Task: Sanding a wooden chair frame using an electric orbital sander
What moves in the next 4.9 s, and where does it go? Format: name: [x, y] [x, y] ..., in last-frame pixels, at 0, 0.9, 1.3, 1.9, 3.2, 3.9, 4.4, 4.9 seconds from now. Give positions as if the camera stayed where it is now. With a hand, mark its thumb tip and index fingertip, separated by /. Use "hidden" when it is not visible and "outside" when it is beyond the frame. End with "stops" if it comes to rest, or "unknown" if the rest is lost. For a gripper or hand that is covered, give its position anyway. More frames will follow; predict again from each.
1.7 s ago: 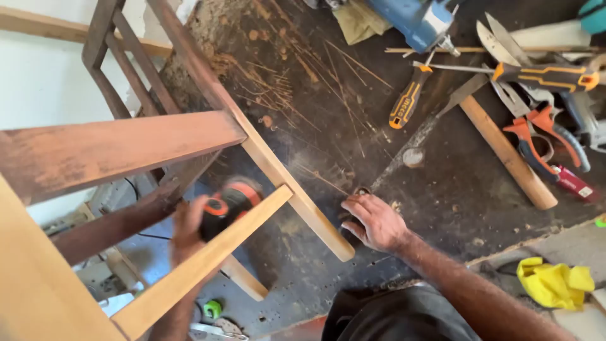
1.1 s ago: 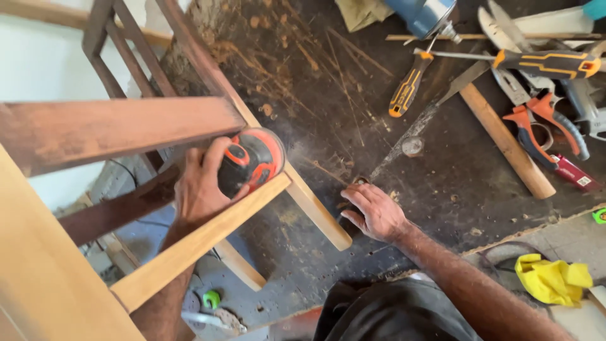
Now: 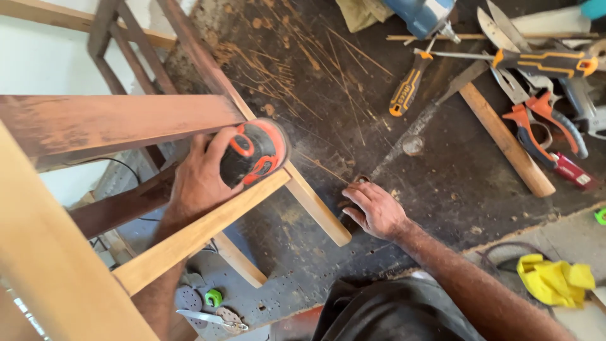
orange and black orbital sander: [254, 153] [239, 170] [204, 226] outside outside outside outside outside
black power cord: [147, 220] [147, 220] [147, 220] [147, 220] [147, 220] [265, 317] outside outside
left hand: [243, 182]/[235, 128] [243, 187]/[212, 143] [214, 216]/[191, 192] outside outside outside outside outside
right hand: [342, 209]/[343, 193] [341, 216]/[341, 198] [352, 215]/[344, 198] [334, 293]/[326, 273] outside outside outside outside

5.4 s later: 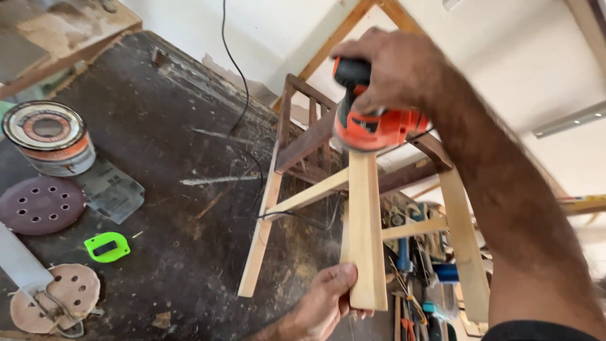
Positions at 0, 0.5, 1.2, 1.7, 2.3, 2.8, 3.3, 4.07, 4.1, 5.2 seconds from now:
orange and black orbital sander: [371, 114] [371, 251] [374, 114] [380, 65] [392, 171] [383, 298] [372, 145] [395, 131] [397, 135] [399, 158]
left hand: [354, 265]/[375, 283] [360, 282]/[377, 281] [358, 267]/[369, 292] [355, 262]/[336, 286] [350, 262]/[369, 275] [355, 271]/[362, 285] [351, 267]/[362, 285] [345, 261]/[363, 273] [346, 261]/[363, 272] [340, 261]/[360, 275]
right hand: [357, 112]/[334, 53] [377, 279]/[336, 208] [373, 115]/[359, 51] [379, 59]/[376, 7] [396, 177]/[383, 107] [388, 338]/[353, 267] [367, 148]/[349, 79] [405, 136]/[400, 67] [409, 142]/[403, 72] [406, 171]/[411, 96]

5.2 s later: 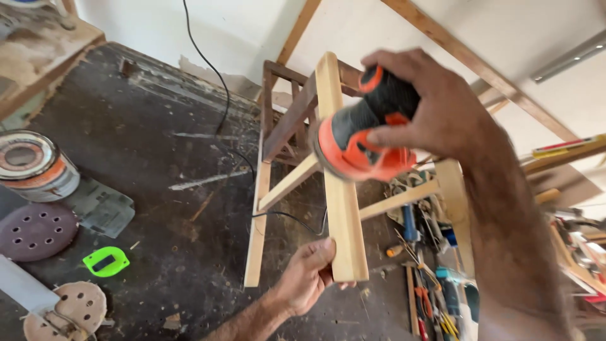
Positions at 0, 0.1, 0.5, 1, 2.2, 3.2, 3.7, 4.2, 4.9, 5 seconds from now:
orange and black orbital sander: [365, 131] [359, 110] [350, 41] [378, 98] [389, 134] [411, 185] [424, 217] [414, 179] [378, 81] [383, 98]
left hand: [332, 242]/[354, 253] [333, 243]/[353, 258] [320, 243]/[334, 255] [317, 242]/[337, 252] [307, 242]/[323, 247] [311, 242]/[330, 253] [303, 242]/[316, 251] [298, 235]/[315, 248] [313, 234]/[326, 248] [312, 233]/[325, 249]
right hand: [373, 144]/[367, 65] [365, 115]/[359, 39] [346, 35]/outside [384, 101]/[381, 35] [387, 138]/[394, 71] unknown

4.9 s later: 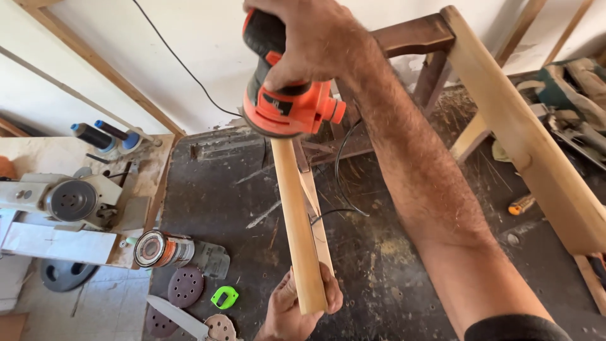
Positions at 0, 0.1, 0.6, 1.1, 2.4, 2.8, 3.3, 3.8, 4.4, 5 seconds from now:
orange and black orbital sander: [284, 85] [291, 104] [297, 110] [241, 104] [259, 70] [241, 138] [244, 127] [238, 193] [271, 149] [233, 225]
left hand: [299, 272]/[331, 276] [299, 270]/[330, 278] [310, 263]/[338, 274] [314, 262]/[341, 274] [318, 261]/[339, 283] [319, 259]/[345, 275] [313, 261]/[342, 272] [312, 259]/[339, 273] [309, 261]/[335, 278] [311, 259]/[332, 275]
right hand: [272, 84]/[257, 21] [279, 99]/[257, 36] [285, 91]/[292, 41] [217, 106]/[194, 60] [238, 60]/[236, 9] [219, 138]/[191, 91] [227, 122]/[213, 68] [222, 207]/[184, 133] [268, 152]/[252, 76] [219, 229]/[174, 179]

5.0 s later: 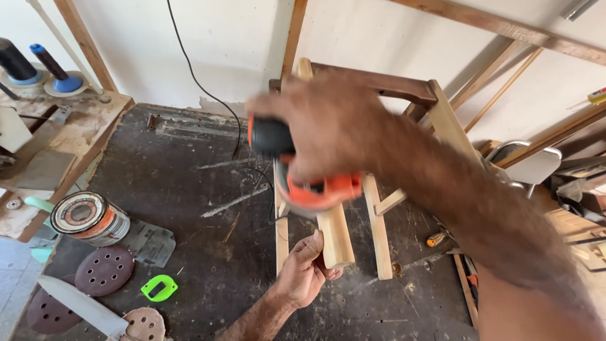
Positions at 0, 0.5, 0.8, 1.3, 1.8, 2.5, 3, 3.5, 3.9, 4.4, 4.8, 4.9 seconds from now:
orange and black orbital sander: [308, 170] [366, 160] [336, 209] [335, 152] [346, 221] [372, 176] [347, 127] [312, 46] [307, 72] [305, 49] [335, 109] [344, 105]
left hand: [319, 233]/[335, 250] [316, 230]/[337, 243] [329, 241]/[340, 246] [312, 229]/[330, 248] [320, 231]/[332, 223] [308, 230]/[325, 241] [304, 239]/[324, 249] [306, 241]/[322, 258] [309, 233]/[326, 255] [309, 233]/[326, 255] [309, 238]/[325, 254] [308, 239]/[323, 254]
right hand: [299, 169]/[257, 116] [384, 174]/[377, 110] [340, 226]/[304, 164] [346, 164]/[314, 96] [354, 250]/[327, 171] [388, 191]/[386, 133] [350, 138]/[344, 78] [303, 36]/[321, 22] [299, 74]/[273, 23] [291, 43]/[302, 19] [343, 110]/[331, 52] [354, 107]/[352, 52]

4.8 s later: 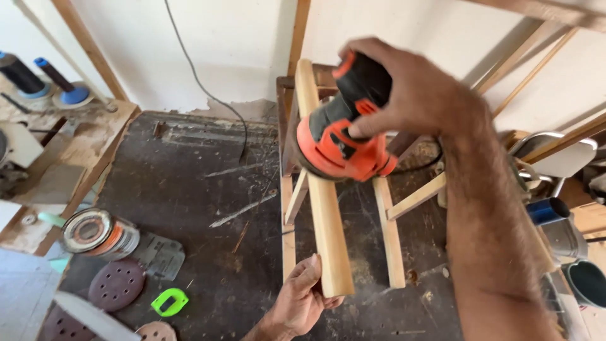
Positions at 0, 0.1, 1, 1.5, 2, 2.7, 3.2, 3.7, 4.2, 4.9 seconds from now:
orange and black orbital sander: [346, 125] [355, 120] [438, 225] [582, 238] [519, 124] [488, 95] [515, 158] [527, 186] [480, 110] [521, 178]
black power cord: [287, 231] [287, 231] outside outside [425, 223] [406, 223] [401, 232] [388, 237] [387, 218] [382, 236]
left hand: [318, 258]/[335, 275] [317, 259]/[333, 275] outside outside [397, 265]/[371, 255] [379, 284]/[355, 273] [383, 267]/[351, 271] [382, 270]/[349, 277] [377, 277]/[352, 283] [383, 272]/[346, 278]
right hand: [354, 127]/[340, 61] [367, 123]/[365, 59] [431, 214]/[449, 135] [589, 222]/outside [510, 114]/[535, 71] [479, 79]/[505, 58] [501, 158]/[517, 94] [513, 190]/[537, 125] [469, 111]/[483, 54] [508, 181]/[529, 114]

